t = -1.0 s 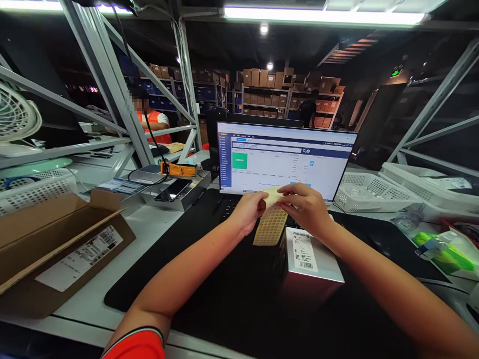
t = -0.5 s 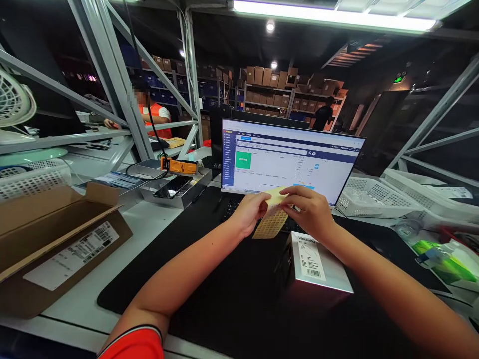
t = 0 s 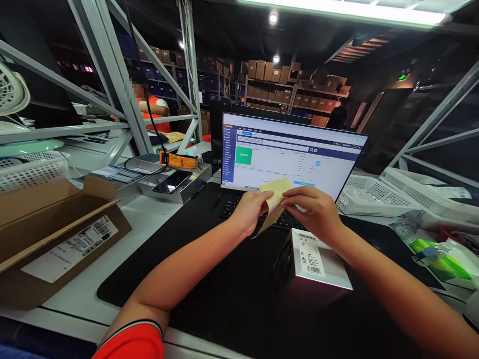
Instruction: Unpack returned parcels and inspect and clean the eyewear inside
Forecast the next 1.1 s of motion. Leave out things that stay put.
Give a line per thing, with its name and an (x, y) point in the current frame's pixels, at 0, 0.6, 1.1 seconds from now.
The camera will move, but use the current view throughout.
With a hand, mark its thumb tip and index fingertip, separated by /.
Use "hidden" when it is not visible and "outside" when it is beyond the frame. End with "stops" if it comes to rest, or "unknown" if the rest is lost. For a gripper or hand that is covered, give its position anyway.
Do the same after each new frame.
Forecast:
yellow sticker sheet: (274, 200) (193, 181) hidden
left hand: (276, 190)/(273, 197) (182, 179)/(187, 180) unknown
right hand: (288, 202)/(285, 205) (327, 246)/(333, 259) (325, 249)/(330, 257)

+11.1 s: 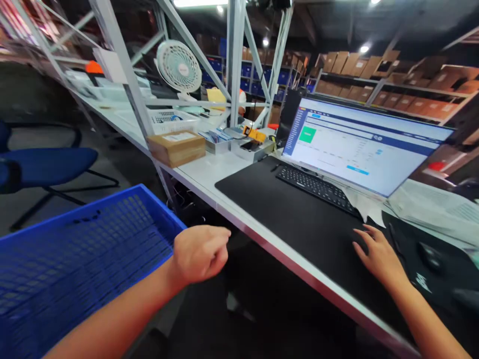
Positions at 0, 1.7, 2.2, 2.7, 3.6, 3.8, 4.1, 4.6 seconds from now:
taped cardboard parcel with shipping label: (177, 148) (176, 139) (178, 145) (219, 151) (296, 191) (306, 184) (302, 185) (296, 186)
black computer mouse: (430, 256) (430, 256) (430, 256) (430, 256) (430, 256) (430, 256) (430, 256) (421, 245)

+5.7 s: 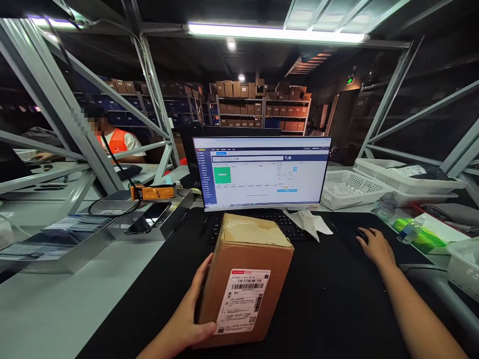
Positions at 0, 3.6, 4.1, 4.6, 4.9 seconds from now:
taped cardboard parcel with shipping label: (244, 282) (170, 243) (143, 229) (111, 243) (118, 228)
left hand: (213, 320)/(209, 257) (141, 244)/(161, 248) (104, 229)/(134, 229) (86, 254)/(97, 236) (95, 234)/(111, 216)

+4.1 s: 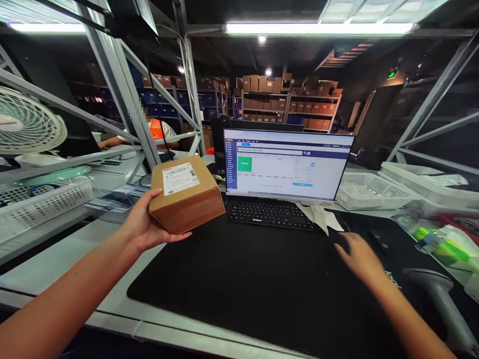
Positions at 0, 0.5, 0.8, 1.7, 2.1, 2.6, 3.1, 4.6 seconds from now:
taped cardboard parcel with shipping label: (186, 194) (169, 198) (174, 189) (187, 182) (188, 181) (194, 183) (191, 185) (188, 190)
left hand: (166, 188)/(179, 194) (157, 201)/(160, 192) (163, 189)/(169, 180) (173, 177)/(179, 175) (179, 178)/(181, 176) (183, 180)/(185, 178) (182, 181)/(183, 179) (180, 185)/(179, 186)
right hand: (340, 244)/(339, 236) (285, 221)/(290, 214) (340, 225)/(343, 222) (371, 237)/(376, 231) stops

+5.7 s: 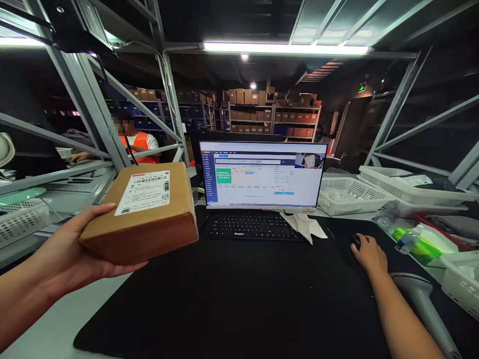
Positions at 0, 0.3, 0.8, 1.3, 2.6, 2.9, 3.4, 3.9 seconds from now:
taped cardboard parcel with shipping label: (144, 213) (158, 216) (205, 298) (211, 310) (207, 310) (212, 308) (201, 307) (199, 321)
black utility knife: (332, 234) (332, 234) (324, 230) (313, 224) (251, 301) (274, 247) (239, 256) (248, 255)
black computer mouse: (357, 241) (350, 240) hidden hidden hidden hidden (348, 251) (348, 251)
left hand: (126, 209)/(133, 206) (143, 221)/(140, 218) (155, 330)/(206, 242) (184, 335)/(191, 304) (199, 332)/(197, 290) (208, 329)/(197, 297) (173, 353)/(173, 327) outside/(188, 338)
right hand: (354, 242)/(358, 235) (345, 239)/(347, 235) unknown

